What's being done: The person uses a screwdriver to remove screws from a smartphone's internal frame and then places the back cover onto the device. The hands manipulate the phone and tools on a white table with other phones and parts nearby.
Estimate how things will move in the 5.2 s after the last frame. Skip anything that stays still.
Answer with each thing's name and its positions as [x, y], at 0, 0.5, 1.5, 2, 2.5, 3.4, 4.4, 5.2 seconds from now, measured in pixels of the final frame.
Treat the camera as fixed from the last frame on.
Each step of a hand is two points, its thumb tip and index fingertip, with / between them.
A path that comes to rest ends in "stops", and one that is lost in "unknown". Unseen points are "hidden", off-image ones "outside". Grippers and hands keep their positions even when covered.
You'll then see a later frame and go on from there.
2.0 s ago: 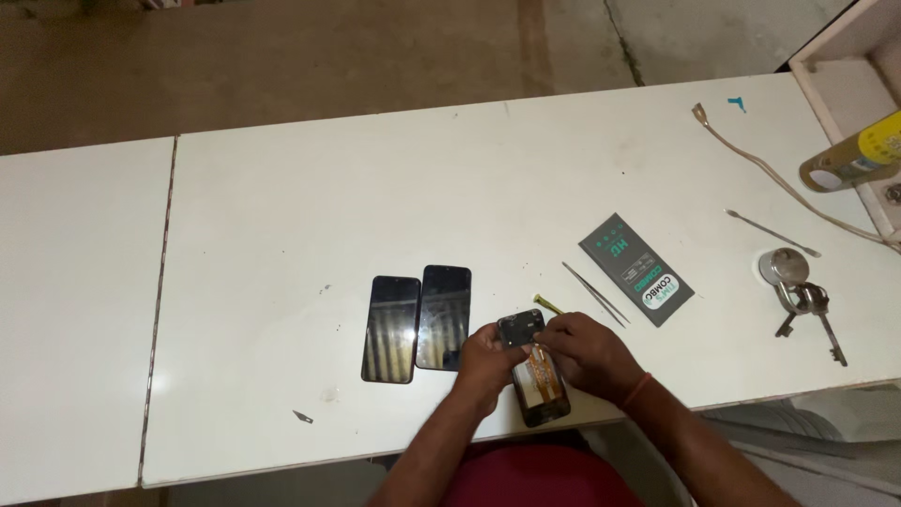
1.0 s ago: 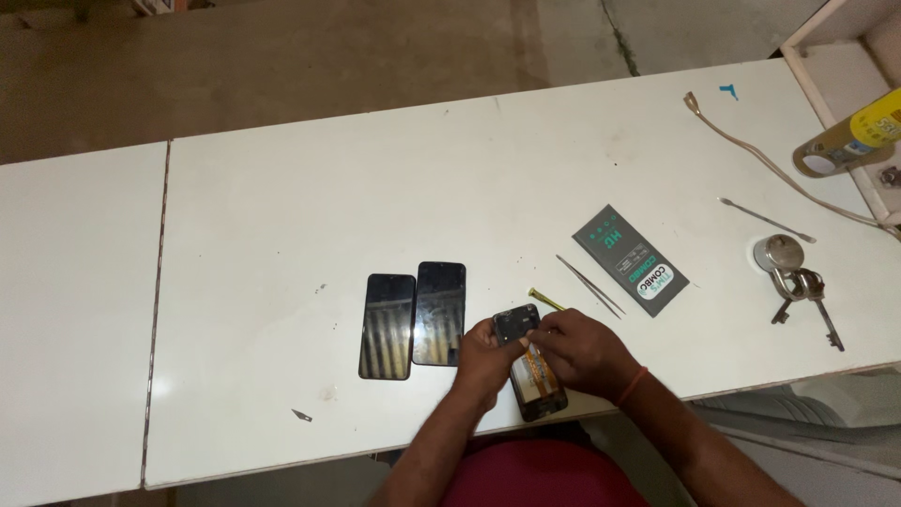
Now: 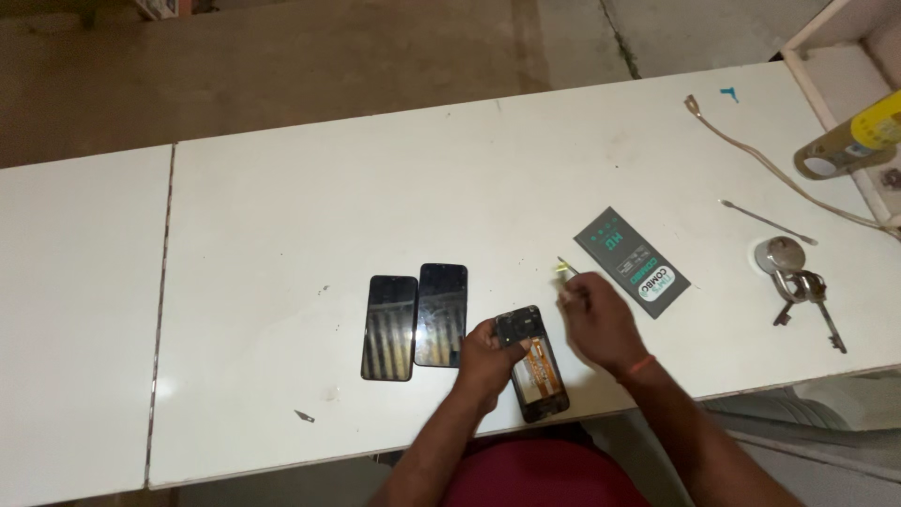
small yellow-green screwdriver: [566, 277] [575, 322] [563, 333] [569, 329] [563, 335] hidden hidden hidden
right hand: [564, 298]/[567, 293] [565, 333]/[586, 289] [555, 342]/[567, 308] [558, 341]/[572, 303] [553, 346]/[568, 306] [535, 353]/[521, 328] [535, 353]/[540, 316] [530, 345]/[527, 318]

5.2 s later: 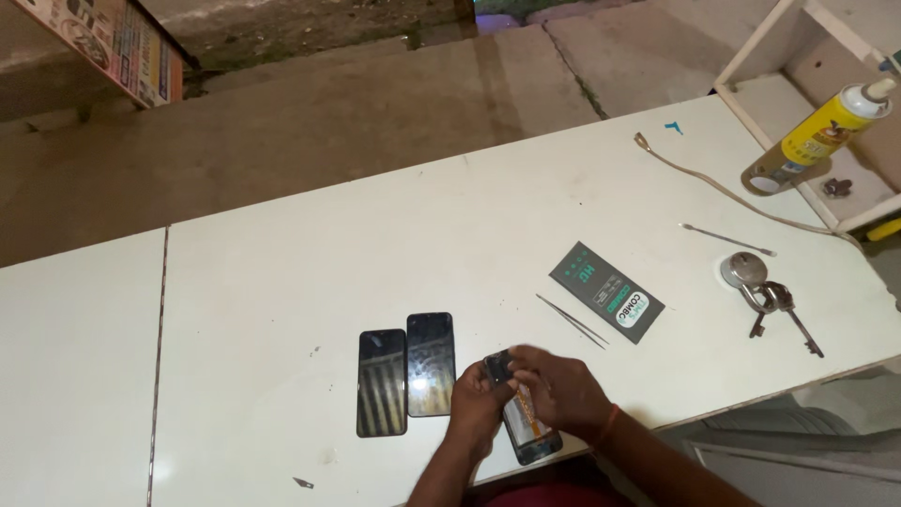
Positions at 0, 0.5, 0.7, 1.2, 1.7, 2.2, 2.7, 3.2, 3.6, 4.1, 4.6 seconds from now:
small yellow-green screwdriver: hidden [539, 308] [528, 308] [519, 307] [513, 348] [515, 351] [513, 354] [512, 354] [516, 352] hidden hidden
left hand: [515, 383]/[508, 364] [515, 383]/[504, 362] [515, 383]/[503, 362] [515, 382]/[505, 360] [504, 364]/[507, 358] stops
right hand: [520, 375]/[514, 348] [533, 313]/[533, 310] [522, 312]/[524, 306] [518, 309]/[521, 312] [511, 358]/[510, 349] [514, 357]/[511, 351] [520, 357]/[510, 352] [517, 357]/[508, 353] [511, 360]/[509, 355] [510, 364]/[507, 359] [527, 373]/[506, 358]

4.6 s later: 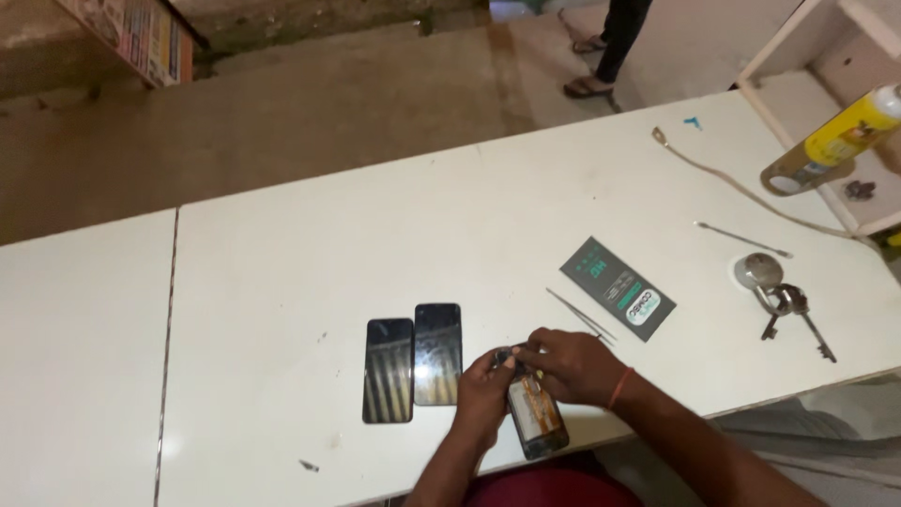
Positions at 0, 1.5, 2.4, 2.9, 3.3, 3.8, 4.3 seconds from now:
right hand: [536, 369]/[515, 353] [551, 351]/[549, 355] [526, 355]/[523, 329] [529, 359]/[528, 351] [530, 359]/[531, 355] [523, 351]/[533, 348] [530, 354]/[543, 349]

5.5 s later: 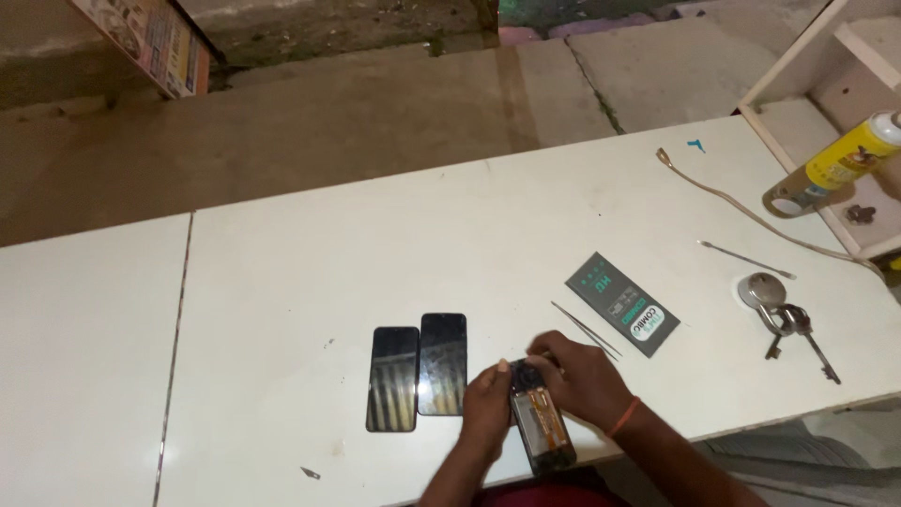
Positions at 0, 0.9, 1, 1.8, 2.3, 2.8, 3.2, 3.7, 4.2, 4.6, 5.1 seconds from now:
small yellow-green screwdriver: hidden [554, 313] [546, 317] [528, 306] [536, 325] [544, 344] [548, 360] [548, 358] [560, 349] stops
left hand: [504, 363]/[522, 368] [505, 368]/[521, 380] [505, 367]/[520, 380] [505, 369]/[522, 381] [501, 371]/[518, 378] [501, 371]/[519, 378] [524, 378]/[524, 374] stops
right hand: [530, 361]/[533, 349] [549, 319]/[546, 307] [540, 319]/[535, 311] [528, 309]/[524, 305] [522, 308]/[521, 309] [541, 344]/[542, 349] [549, 367]/[546, 361] [548, 363]/[545, 359] stops

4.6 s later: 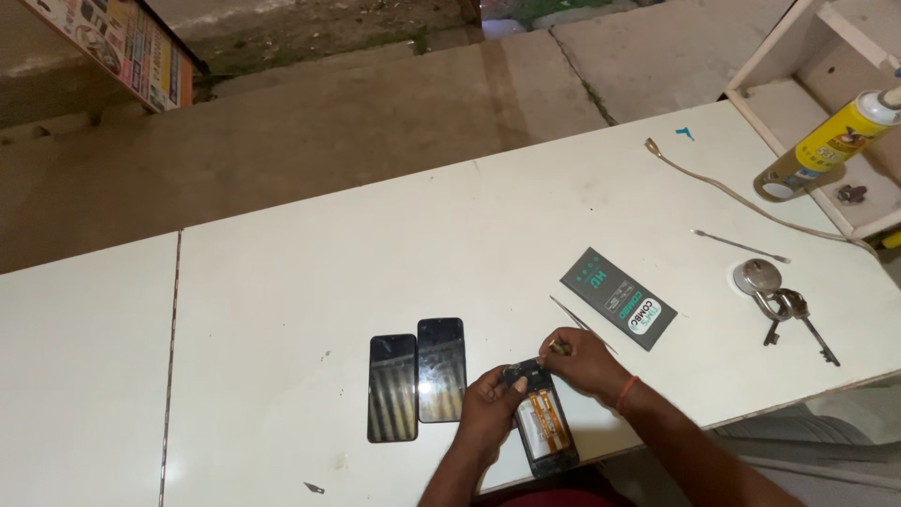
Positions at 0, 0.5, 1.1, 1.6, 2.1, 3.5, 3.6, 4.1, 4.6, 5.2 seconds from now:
small yellow-green screwdriver: [559, 348] [563, 353] [566, 352] [584, 345] [586, 353] [579, 359] stops
right hand: [538, 358]/[541, 357] [542, 362]/[544, 363] [542, 362]/[544, 361] [609, 321]/[592, 337] [585, 351]/[593, 334] [579, 356]/[584, 347] [579, 356]/[584, 347] [565, 363]/[568, 354] [572, 360]/[574, 339] [573, 358]/[580, 339]

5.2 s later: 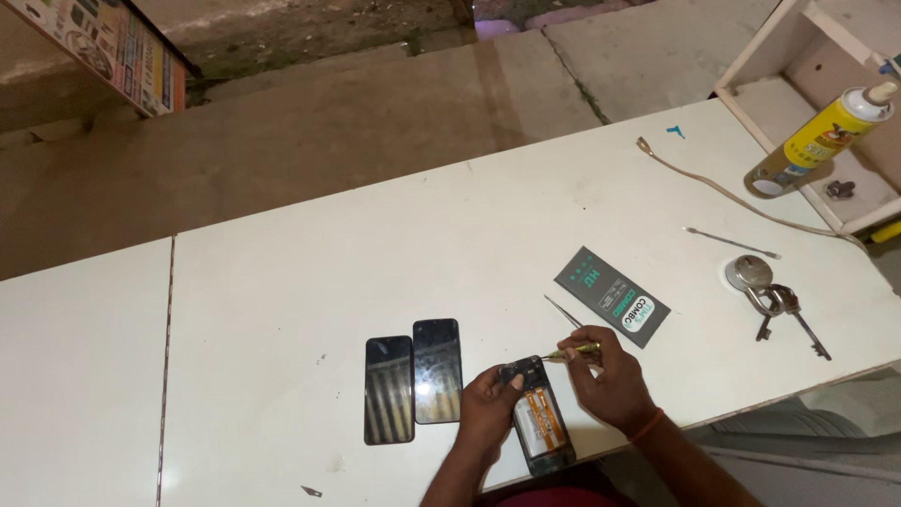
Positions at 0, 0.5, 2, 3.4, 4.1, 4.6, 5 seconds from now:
small yellow-green screwdriver: [573, 352] [567, 354] [563, 343] [563, 288] [515, 307] [523, 300] [515, 303]
left hand: [522, 378]/[523, 369] [521, 376]/[524, 369] [526, 375]/[527, 368] [524, 373]/[527, 367] [528, 394]/[526, 368] [520, 399]/[521, 363] [519, 395]/[520, 363]
right hand: [569, 353]/[576, 335] [556, 362]/[555, 348] [549, 346]/[560, 325] [555, 295]/[550, 289] [516, 306]/[515, 308] [516, 304]/[517, 303] [513, 307]/[511, 300]

